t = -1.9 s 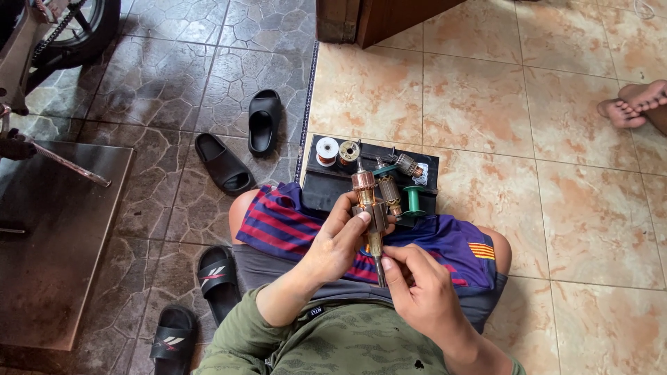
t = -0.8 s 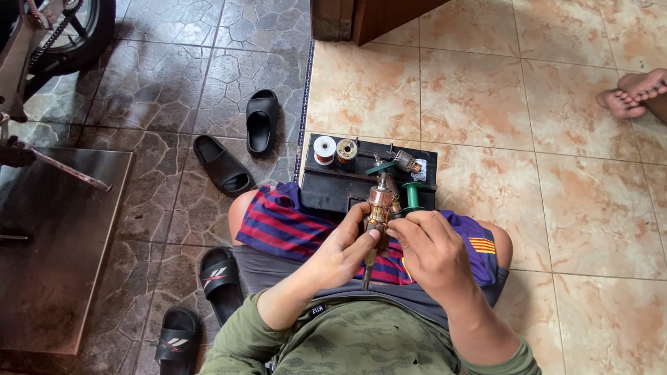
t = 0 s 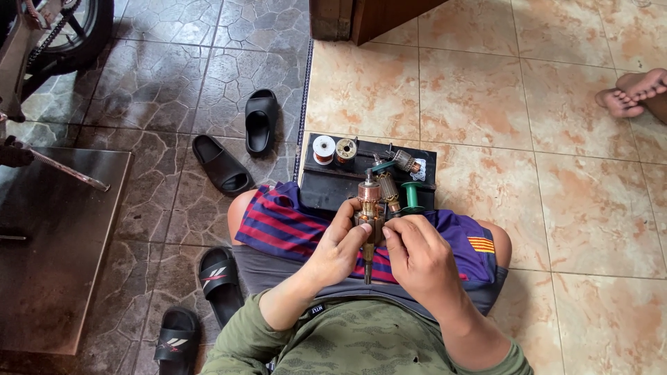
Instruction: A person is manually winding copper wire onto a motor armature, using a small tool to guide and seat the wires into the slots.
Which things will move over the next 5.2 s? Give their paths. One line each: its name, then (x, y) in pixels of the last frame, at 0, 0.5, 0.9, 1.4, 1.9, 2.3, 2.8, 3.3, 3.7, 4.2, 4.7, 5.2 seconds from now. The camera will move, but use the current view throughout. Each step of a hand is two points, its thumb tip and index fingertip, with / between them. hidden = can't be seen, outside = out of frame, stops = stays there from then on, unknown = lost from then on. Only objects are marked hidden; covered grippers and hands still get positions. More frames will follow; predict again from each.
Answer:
motor armature with copper commutator and long shaft: (370, 222) (360, 213) (368, 218) (375, 221) (372, 223) (366, 220) (360, 215) (368, 219) (371, 225) (372, 227) (368, 226) (359, 219)
left hand: (366, 224)/(377, 208) (352, 211)/(359, 190) (368, 221)/(372, 199) (376, 231)/(385, 211) (369, 235)/(382, 213) (362, 225)/(372, 207) (354, 214)/(361, 192) (367, 224)/(372, 202) (371, 231)/(384, 216) (377, 237)/(384, 219) (371, 228)/(378, 213) (375, 232)/(367, 200)
right hand: (387, 229)/(384, 225) (377, 264)/(370, 247) (375, 260)/(370, 254) (387, 227)/(383, 223) (388, 220)/(384, 218) (379, 232)/(376, 229) (372, 252)/(373, 244) (375, 249)/(371, 239) (386, 228)/(377, 228) (390, 225)/(383, 229) (383, 231)/(390, 234) (372, 252)/(387, 239)

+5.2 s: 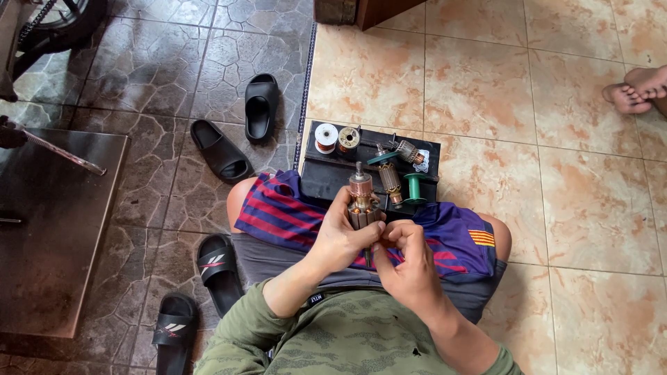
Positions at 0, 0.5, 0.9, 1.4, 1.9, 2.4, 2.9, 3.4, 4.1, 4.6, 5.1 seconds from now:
motor armature with copper commutator and long shaft: (364, 215) (358, 199) (352, 197) (360, 209) (363, 209) (366, 212) (374, 218) (387, 230) (376, 223) (370, 215) (373, 219)
small dark spool of copper wire: hidden (374, 271) (384, 251) (395, 248) stops
left hand: (380, 229)/(373, 196) (381, 209)/(373, 172) (369, 213)/(363, 173) (376, 225)/(373, 180) (375, 220)/(374, 187) (361, 204)/(371, 191) (374, 213)/(381, 197) (389, 222)/(399, 218) (370, 210)/(383, 205) (363, 196)/(377, 192) (369, 207)/(378, 202)
right hand: (376, 248)/(391, 236) (398, 226)/(380, 232) (440, 277)/(421, 281) (430, 296)/(456, 200) (388, 241)/(384, 229) (387, 240)/(382, 228) (383, 243)/(383, 241) (401, 222)/(399, 220) (399, 222)/(396, 224) (386, 239)/(382, 237) (384, 244)/(383, 236)

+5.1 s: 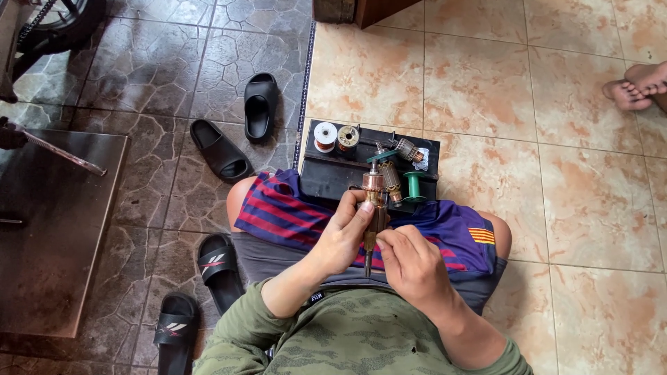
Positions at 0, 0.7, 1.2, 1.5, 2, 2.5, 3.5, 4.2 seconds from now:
left hand: (368, 205)/(377, 199) (380, 216)/(389, 214) (373, 208)/(385, 205) (368, 200)/(382, 199) (366, 205)/(376, 202) (383, 210)/(394, 213) (371, 203)/(383, 205) (369, 206)/(378, 204)
right hand: (382, 241)/(381, 233) (401, 215)/(399, 214) (392, 226)/(387, 224) (386, 235)/(383, 232) (381, 241)/(379, 235) (391, 221)/(389, 220) (390, 229)/(387, 226) (381, 244)/(377, 237)

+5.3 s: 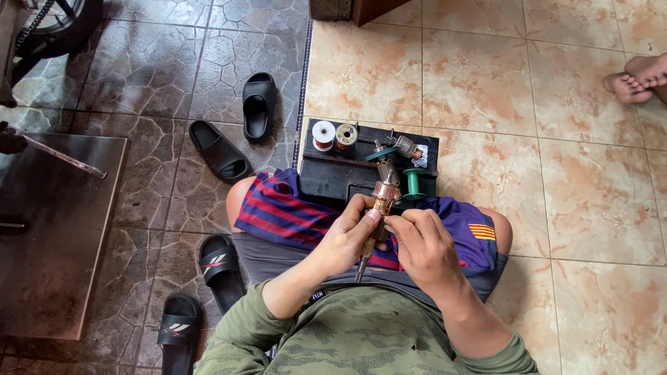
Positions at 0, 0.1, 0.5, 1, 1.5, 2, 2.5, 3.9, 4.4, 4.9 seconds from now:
motor armature with copper commutator and long shaft: (376, 222) (376, 222) (374, 223) (372, 223) (371, 216) (371, 199) (367, 204) (375, 205) (374, 208) (380, 223)
left hand: (374, 212)/(382, 213) (377, 211)/(384, 211) (377, 213)/(384, 214) (374, 213)/(386, 208) (387, 226)/(379, 202) (394, 210)/(385, 173) (384, 219)/(379, 176) (363, 197)/(374, 185) (374, 199)/(376, 190) (391, 224)/(386, 208)
right hand: (388, 219)/(383, 218) (388, 219)/(383, 216) (388, 216)/(385, 213) (391, 220)/(395, 216) (388, 235)/(397, 228) (421, 261)/(407, 283) (401, 296)/(397, 229) (390, 232)/(390, 230) (384, 231)/(382, 229) (394, 218)/(392, 216)

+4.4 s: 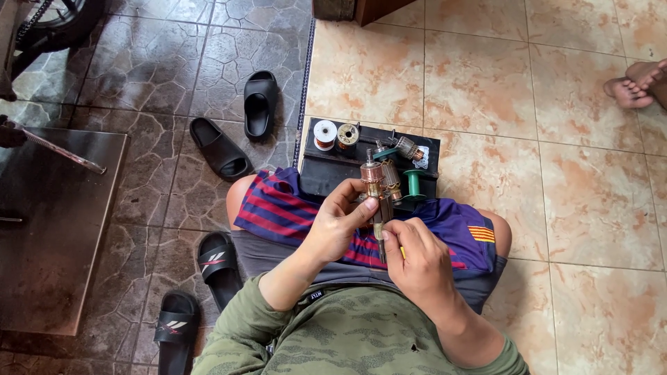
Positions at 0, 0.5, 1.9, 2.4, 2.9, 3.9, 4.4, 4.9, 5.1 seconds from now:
motor armature with copper commutator and long shaft: (377, 207) (383, 223) (373, 210) (377, 215) (384, 225) (374, 214) (374, 213) (382, 222) (383, 223)
left hand: (377, 199)/(379, 189) (393, 223)/(389, 208) (369, 196)/(376, 191) (377, 206)/(380, 200) (390, 222)/(390, 214) (366, 202)/(377, 196) (370, 202)/(377, 195) (387, 216)/(389, 209) (388, 219)/(390, 211)
right hand: (387, 230)/(384, 229) (397, 218)/(395, 216) (385, 236)/(383, 234) (382, 232)/(381, 229) (396, 216)/(396, 215) (386, 230)/(384, 227) (378, 239)/(377, 236) (389, 224)/(391, 223) (392, 220)/(392, 218)

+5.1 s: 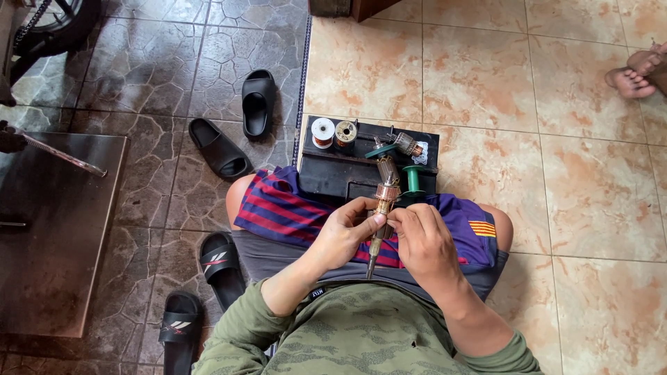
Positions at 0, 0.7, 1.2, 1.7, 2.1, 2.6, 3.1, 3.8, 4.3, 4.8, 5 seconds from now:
motor armature with copper commutator and long shaft: (380, 221) (375, 217) (370, 210) (369, 206) (371, 208) (382, 222) (378, 223) (374, 217) (366, 193) (364, 192) (369, 194)
small dark spool of copper wire: hidden hidden hidden hidden hidden hidden hidden hidden (385, 231) (361, 228) (362, 228)
left hand: (385, 216)/(386, 208) (379, 215)/(380, 204) (364, 199)/(370, 195) (363, 193)/(370, 190) (370, 197)/(375, 193) (386, 216)/(388, 208) (383, 217)/(387, 210) (373, 206)/(378, 200) (355, 185)/(367, 177) (351, 179)/(364, 176) (362, 185)/(370, 179)
right hand: (389, 217)/(389, 215) (395, 216)/(391, 212) (386, 225)/(384, 224) (383, 238)/(382, 236) (373, 241)/(372, 243) (389, 225)/(385, 224) (390, 217)/(389, 216) (390, 220)/(388, 218) (394, 254)/(378, 249) (396, 256)/(389, 250) (386, 261)/(381, 259)

